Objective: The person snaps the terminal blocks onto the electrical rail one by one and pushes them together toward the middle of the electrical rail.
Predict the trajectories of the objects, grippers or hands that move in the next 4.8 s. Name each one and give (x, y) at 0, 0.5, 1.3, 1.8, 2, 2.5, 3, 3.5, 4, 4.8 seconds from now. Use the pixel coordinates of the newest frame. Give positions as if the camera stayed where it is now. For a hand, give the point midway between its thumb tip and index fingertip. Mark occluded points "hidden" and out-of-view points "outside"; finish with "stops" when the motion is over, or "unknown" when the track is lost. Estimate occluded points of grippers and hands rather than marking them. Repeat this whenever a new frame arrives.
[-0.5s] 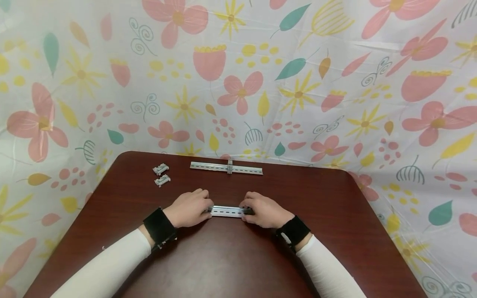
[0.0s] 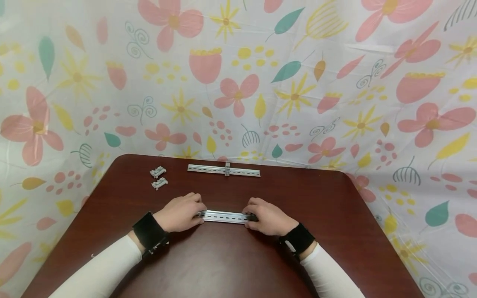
gray terminal block: (160, 184) (160, 184) (160, 184) (160, 183) (160, 183) (161, 184) (172, 186) (189, 190) (208, 195) (216, 201)
left hand: (210, 219) (210, 218) (175, 188) (163, 188) (163, 188) (165, 190) (176, 190) (192, 194) (210, 200) (218, 205)
right hand: (251, 221) (252, 220) (252, 220) (252, 220) (252, 220) (253, 220) (253, 220) (248, 213) (235, 199) (229, 203)

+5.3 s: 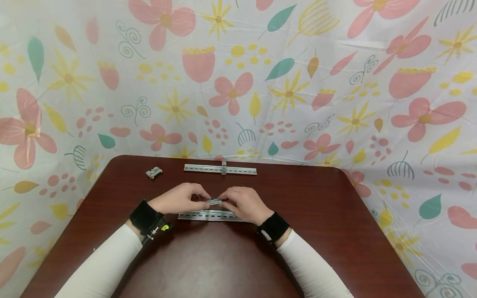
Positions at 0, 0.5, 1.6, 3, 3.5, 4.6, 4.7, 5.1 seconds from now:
gray terminal block: (214, 202) (215, 201) (221, 181) (220, 194) (217, 204) (214, 214) stops
left hand: (217, 205) (218, 203) (221, 185) (212, 216) stops
right hand: (227, 203) (228, 203) (229, 186) (228, 193) (226, 202) (224, 212) stops

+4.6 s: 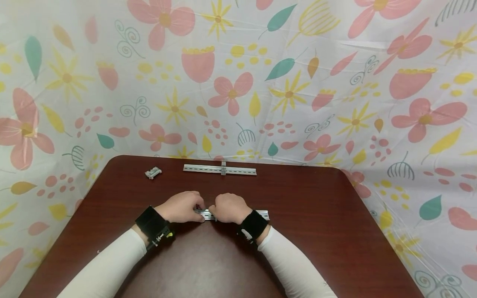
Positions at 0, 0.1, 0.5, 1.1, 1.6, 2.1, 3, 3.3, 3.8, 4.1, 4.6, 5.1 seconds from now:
left hand: (210, 218) (210, 218) (211, 219) (210, 219) (211, 219) (211, 219) (210, 218) (208, 208) (179, 176) (165, 168) (160, 170) (162, 177)

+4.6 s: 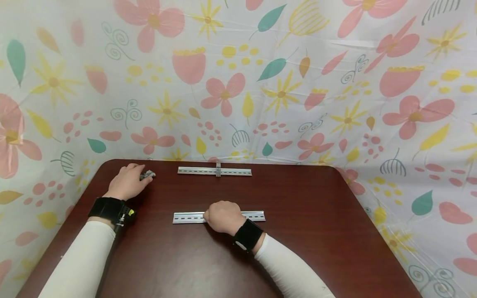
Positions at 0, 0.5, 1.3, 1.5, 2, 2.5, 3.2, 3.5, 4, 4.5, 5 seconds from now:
gray terminal block: (148, 175) (148, 176) (148, 176) (149, 175) (156, 173) (172, 177) (196, 188) (200, 190) (205, 196) (206, 196) (209, 190)
left hand: (154, 173) (155, 180) (153, 180) (154, 179) (162, 175) (178, 179) (201, 190) (205, 193) (210, 198) stops
right hand: (219, 220) (219, 220) (219, 220) (219, 219) (219, 218) (219, 214) (220, 197) (220, 195) (220, 195) (221, 195) (223, 189)

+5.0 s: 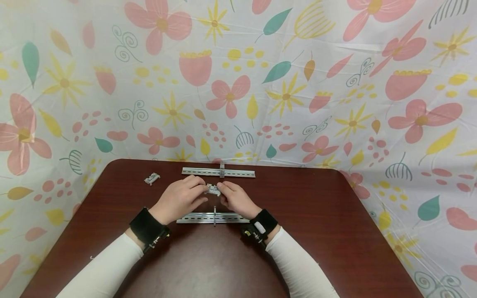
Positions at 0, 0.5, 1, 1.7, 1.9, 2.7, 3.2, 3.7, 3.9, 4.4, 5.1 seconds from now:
gray terminal block: (213, 190) (212, 189) (211, 181) (216, 184) (216, 184) (224, 185) (224, 199) (224, 206) (223, 208) (222, 211) (221, 215)
left hand: (215, 196) (213, 190) (212, 185) (216, 189) (217, 190) (215, 213) (213, 217) stops
right hand: (227, 190) (226, 188) (226, 185) (223, 188) (224, 188) (234, 186) (233, 195) (231, 203) (231, 206) (232, 209) (230, 213)

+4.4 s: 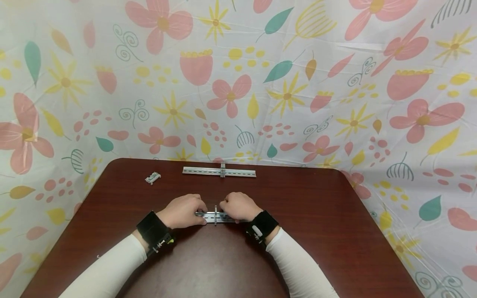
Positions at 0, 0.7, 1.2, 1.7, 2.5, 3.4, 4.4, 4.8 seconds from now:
left hand: (213, 219) (212, 219) (212, 219) (212, 220) (212, 220) (212, 221) (210, 211) (185, 183)
right hand: (232, 209) (231, 213) (231, 214) (231, 216) stops

